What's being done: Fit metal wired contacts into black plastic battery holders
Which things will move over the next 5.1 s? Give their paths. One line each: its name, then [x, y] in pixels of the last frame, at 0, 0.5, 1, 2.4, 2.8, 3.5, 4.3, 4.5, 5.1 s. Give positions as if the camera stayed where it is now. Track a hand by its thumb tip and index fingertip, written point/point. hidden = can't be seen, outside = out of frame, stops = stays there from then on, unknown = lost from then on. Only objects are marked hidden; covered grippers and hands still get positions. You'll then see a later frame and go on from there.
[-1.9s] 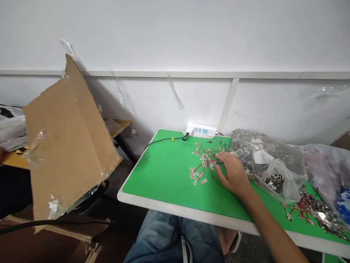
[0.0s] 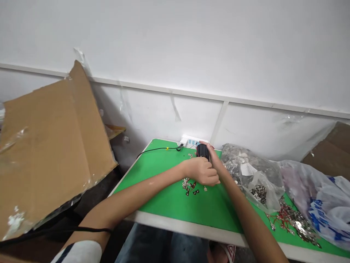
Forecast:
black plastic battery holder: [202, 152] [202, 158] [204, 152] [192, 153] [195, 154] [191, 151] [191, 152] [191, 152] [188, 148]
left hand: [219, 183]/[210, 178] [179, 164]/[185, 159] [160, 225]/[168, 222] [190, 157]/[194, 147] [192, 158]/[196, 148] [186, 153]/[192, 144] [186, 152]/[191, 142] [186, 152]/[191, 142] [185, 151]/[192, 146]
right hand: [209, 145]/[202, 143] [209, 147]/[208, 145] [208, 148]/[208, 143] [198, 156]/[192, 146] [200, 157]/[197, 143] [198, 162]/[197, 154] [194, 161]/[191, 161] [201, 155]/[198, 154] [192, 156]/[199, 154]

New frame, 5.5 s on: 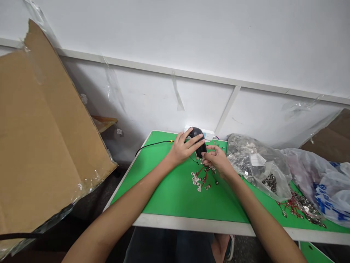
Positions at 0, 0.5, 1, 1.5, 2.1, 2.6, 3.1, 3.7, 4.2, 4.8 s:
black plastic battery holder: [198, 141] [198, 141] [208, 133] [201, 137] [204, 141] stops
left hand: [194, 147]/[205, 142] [192, 144]/[202, 137] [205, 151]/[205, 145] [203, 154]/[202, 149] [202, 158]/[202, 152] [201, 158]/[202, 150] stops
right hand: [200, 152]/[207, 148] [202, 150]/[202, 150] [209, 145]/[210, 143] [203, 151]/[203, 149] [206, 157]/[204, 152] [207, 156]/[207, 153] [205, 156]/[207, 153] stops

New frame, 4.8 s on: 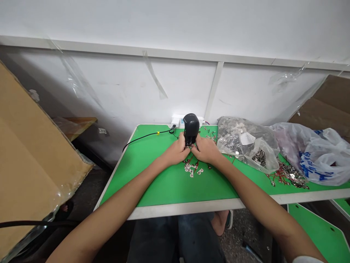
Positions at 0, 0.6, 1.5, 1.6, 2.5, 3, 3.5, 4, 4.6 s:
black plastic battery holder: [191, 129] [188, 129] [179, 125] [179, 125] [177, 123] [178, 129] [177, 129] [172, 127] [184, 135]
metal contact with thin wire: hidden hidden hidden hidden hidden [197, 144] [193, 140] [192, 138] [190, 138]
left hand: [190, 147]/[189, 138] [189, 149]/[188, 140] [188, 138]/[182, 129] [189, 138]/[182, 129] [181, 127]/[179, 134] [177, 128]/[187, 131] [174, 127]/[185, 129] [167, 124]/[178, 125] [180, 129]/[191, 132]
right hand: [192, 145]/[194, 139] [193, 145]/[193, 140] [197, 151]/[197, 151] [197, 154]/[197, 152] [200, 152]/[200, 151] [202, 147]/[196, 145] [199, 145]/[197, 146] [199, 142]/[197, 144] [194, 139]/[191, 138]

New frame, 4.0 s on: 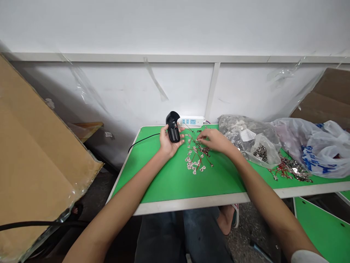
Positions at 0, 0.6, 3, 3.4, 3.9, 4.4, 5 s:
black plastic battery holder: [173, 127] [185, 134] [189, 136] [195, 132] [197, 136] [198, 141] [198, 143]
metal contact with thin wire: [194, 137] [191, 136] [192, 135] [203, 126] hidden hidden hidden
left hand: [169, 124]/[179, 124] [181, 128]/[192, 131] [186, 129]/[191, 128] [195, 141]/[192, 123] [198, 148]/[198, 130] [198, 152]/[199, 133] [197, 152]/[200, 135]
right hand: [200, 140]/[198, 142] [195, 137]/[192, 137] [194, 137]/[193, 139] [198, 130]/[198, 132] [198, 136]/[199, 138] [199, 142]/[200, 141] [199, 145]/[199, 143]

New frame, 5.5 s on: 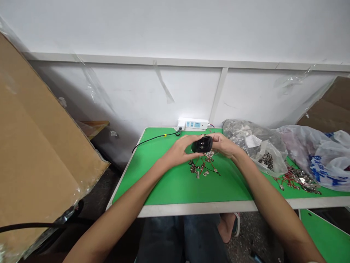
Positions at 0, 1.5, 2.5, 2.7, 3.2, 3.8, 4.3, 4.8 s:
black plastic battery holder: [202, 145] [197, 149] [196, 151] [196, 151] [196, 150] [194, 145] [194, 147] [193, 148]
left hand: [202, 157]/[204, 137] [201, 151]/[201, 140] [200, 152]/[202, 142] [201, 152]/[202, 142] [200, 149]/[200, 144] [192, 140]/[198, 145] [196, 143]/[198, 146] [193, 144]/[195, 146]
right hand: [203, 146]/[204, 146] [197, 151]/[198, 138] [196, 152]/[198, 141] [197, 152]/[197, 140] [198, 149]/[198, 141] [198, 142]/[198, 141] [197, 143]/[198, 144] [195, 145]/[196, 146]

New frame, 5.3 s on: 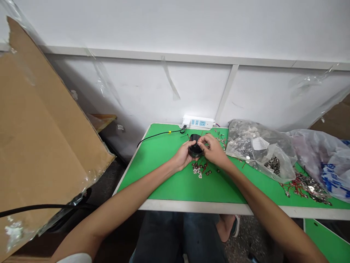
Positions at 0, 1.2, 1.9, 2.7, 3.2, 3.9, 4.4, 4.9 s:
black plastic battery holder: [195, 146] [199, 149] [204, 149] [221, 137] [214, 140] [197, 127] [209, 143] [217, 148]
left hand: [196, 142]/[197, 144] [206, 154]/[207, 145] [206, 154]/[210, 143] [198, 137]/[199, 137] [197, 135]/[205, 154] [201, 143]/[200, 132] [210, 153]/[213, 149] [224, 161]/[228, 160]
right hand: [199, 143]/[199, 144] [209, 132]/[194, 141] [210, 133]/[196, 141] [231, 123]/[217, 126] [230, 130]/[229, 124] [212, 132]/[215, 125] [217, 129]/[209, 125] [227, 130]/[204, 137]

